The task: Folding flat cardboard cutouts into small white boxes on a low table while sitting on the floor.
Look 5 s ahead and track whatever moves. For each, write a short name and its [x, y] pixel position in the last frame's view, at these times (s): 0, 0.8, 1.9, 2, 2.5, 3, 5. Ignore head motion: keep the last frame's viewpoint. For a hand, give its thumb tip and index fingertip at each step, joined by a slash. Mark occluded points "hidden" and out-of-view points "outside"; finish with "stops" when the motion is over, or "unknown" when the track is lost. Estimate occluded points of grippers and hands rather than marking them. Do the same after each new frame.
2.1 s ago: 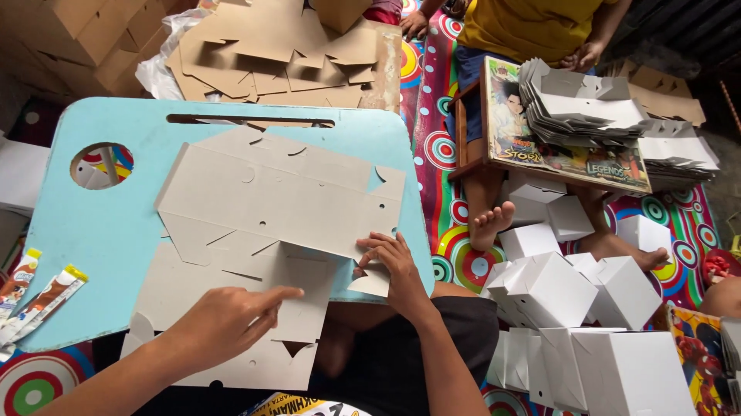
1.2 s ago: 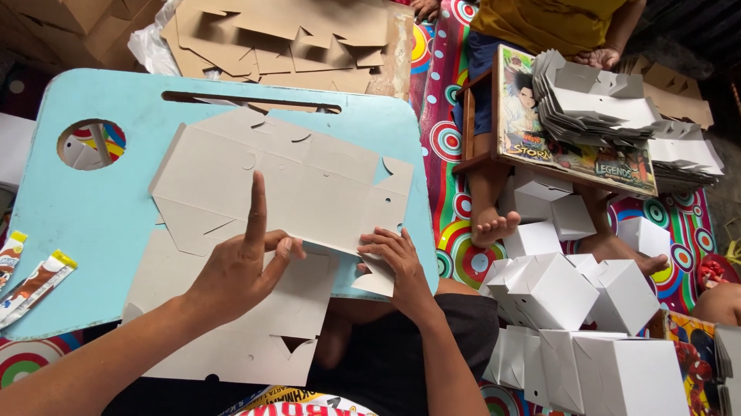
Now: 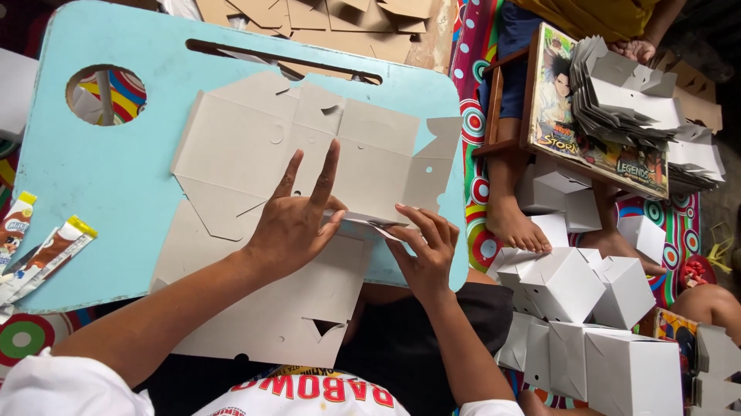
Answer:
white-grey cardboard box cutout: [313, 162] [305, 150] [312, 163] [313, 161] [304, 161] [296, 188] [306, 195]
left hand: [338, 213]/[338, 148] [343, 220]/[353, 158] [351, 215]/[342, 147] [353, 216]/[345, 149] [345, 219]/[338, 152] [272, 278]/[297, 257] [215, 382]/[246, 386]
right hand: [386, 230]/[387, 230] [375, 236]/[369, 236] [377, 226]/[371, 228] [373, 228]/[365, 219] [375, 233]/[364, 215] [291, 286]/[280, 246] unknown

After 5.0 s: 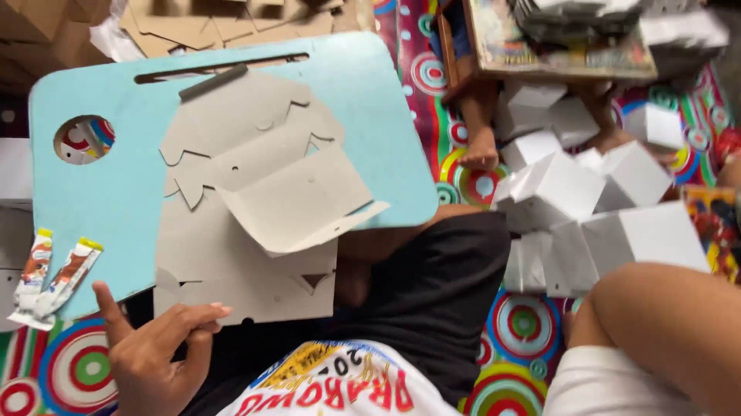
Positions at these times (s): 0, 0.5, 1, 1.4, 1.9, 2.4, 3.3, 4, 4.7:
white-grey cardboard box cutout: [272, 168] [272, 168] [272, 168] [272, 168] [264, 182] [253, 191] [250, 198] [227, 206] [213, 205]
left hand: [197, 314]/[227, 316] [199, 330]/[231, 329] [200, 319]/[228, 317] [208, 313]/[229, 311] [243, 319]/[262, 312] [230, 322]/[248, 309] [206, 306]/[221, 301] [179, 306]/[185, 314] [164, 302]/[175, 314]

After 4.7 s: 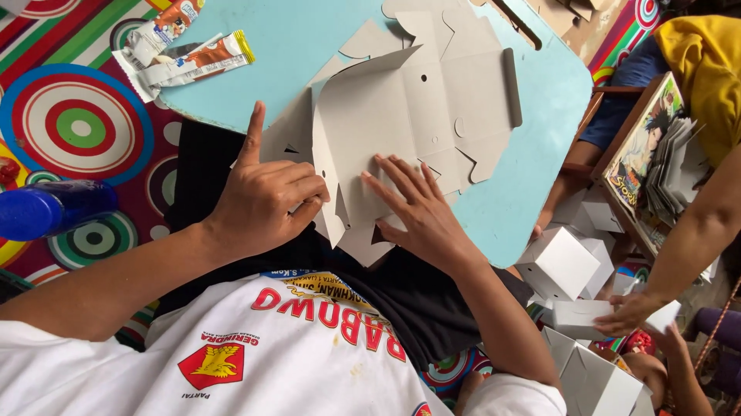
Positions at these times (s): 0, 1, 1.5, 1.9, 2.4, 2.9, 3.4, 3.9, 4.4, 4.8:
white-grey cardboard box cutout: [405, 121] [419, 128] [423, 137] [428, 144] [434, 139] [446, 98] [443, 93] [436, 133] [431, 140] [434, 142]
left hand: [319, 182]/[317, 200] [321, 180]/[325, 191] [334, 182]/[343, 190] [333, 187]/[351, 187] [325, 180]/[352, 122] [324, 166]/[355, 107] [328, 157]/[355, 96] [324, 168]/[358, 109] [332, 184]/[378, 143] [336, 182]/[368, 126]
right hand: [382, 221]/[364, 174] [371, 156]/[371, 122] [379, 168]/[355, 163] [341, 245]/[348, 197] [370, 190]/[365, 182] [370, 158]/[372, 149] [392, 117]/[384, 107] [403, 149]/[409, 139] [392, 182]/[399, 168] [400, 161]/[393, 159]

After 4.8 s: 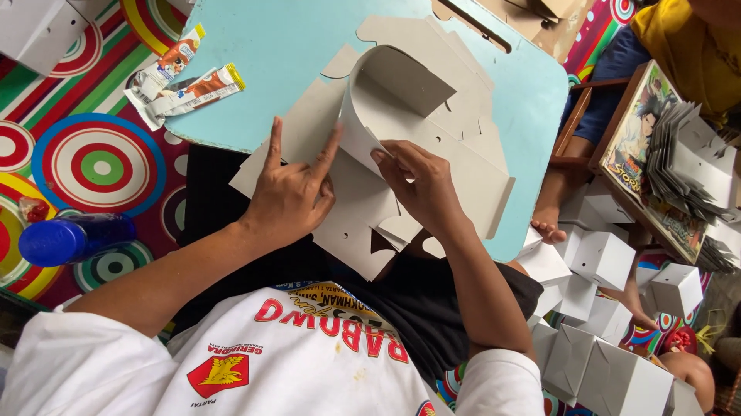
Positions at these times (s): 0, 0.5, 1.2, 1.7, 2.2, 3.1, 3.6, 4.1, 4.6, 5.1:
white-grey cardboard box cutout: [411, 139] [412, 136] [415, 140] [415, 139] [434, 139] [448, 140] [447, 134] [445, 130] [444, 125] [451, 146]
left hand: [324, 185]/[344, 128] [316, 170]/[322, 104] [327, 175]/[334, 110] [326, 176]/[334, 114] [330, 169]/[338, 104] [339, 165]/[374, 142] [353, 162]/[379, 157] [354, 171]/[374, 168] [357, 179]/[378, 177] [359, 186]/[379, 192]
right hand: [380, 159]/[373, 157] [377, 152]/[371, 147] [365, 159]/[368, 155] [362, 157]/[367, 156] [373, 157]/[374, 158] [418, 185]/[418, 169] [417, 181]/[406, 166] [407, 166]/[393, 165] [404, 173]/[381, 177] [400, 182]/[388, 184]

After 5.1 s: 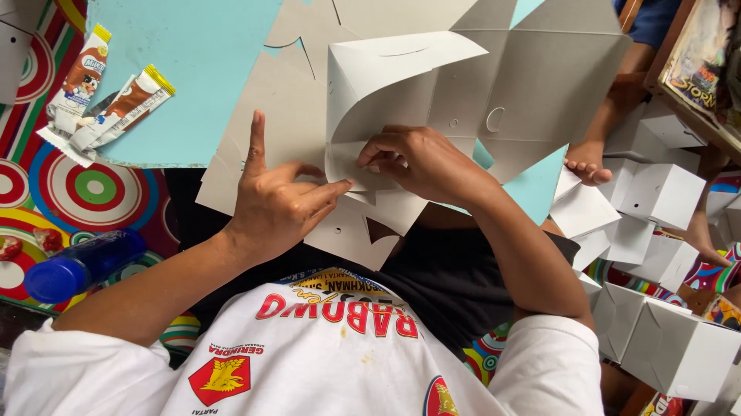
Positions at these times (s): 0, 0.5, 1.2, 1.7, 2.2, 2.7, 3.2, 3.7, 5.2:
white-grey cardboard box cutout: [434, 110] [438, 95] [419, 134] [410, 128] [409, 138] [406, 138] [402, 124] [393, 118] [402, 105]
left hand: [329, 178]/[352, 182] [328, 178]/[344, 179] [319, 177]/[338, 172] [320, 190]/[327, 190] [318, 195]/[324, 195] [325, 196]/[332, 191] [326, 192]/[332, 188] [325, 192]/[328, 188] [353, 206]/[366, 187]
right hand: [380, 163]/[366, 168] [379, 182]/[362, 163] [391, 191]/[376, 178] [361, 204]/[360, 197] [359, 211]/[362, 205] [362, 201]/[365, 193] [354, 197]/[348, 184] [359, 195]/[337, 183] [288, 100]/[283, 74]

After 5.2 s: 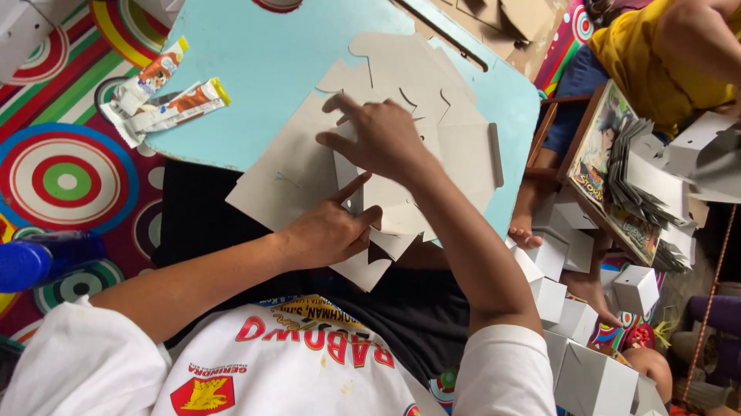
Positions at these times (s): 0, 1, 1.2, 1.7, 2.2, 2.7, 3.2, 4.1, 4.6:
white-grey cardboard box cutout: [411, 156] [412, 164] [413, 166] [417, 164] [425, 164] [422, 164] [427, 162] [431, 154] [438, 154]
left hand: [366, 229]/[378, 214] [355, 220]/[384, 178] [330, 206]/[346, 154] [316, 201]/[325, 150] [325, 201]/[335, 152] [374, 217]/[397, 175] [388, 222]/[416, 183] [388, 231]/[415, 185] [379, 219]/[400, 168]
right hand: [331, 134]/[329, 114] [383, 231]/[376, 192] [366, 226]/[345, 196] [364, 213]/[359, 220] [458, 231]/[466, 199] [443, 242]/[443, 235] [438, 241]/[446, 230] [462, 212]/[473, 198] [451, 225]/[443, 215]

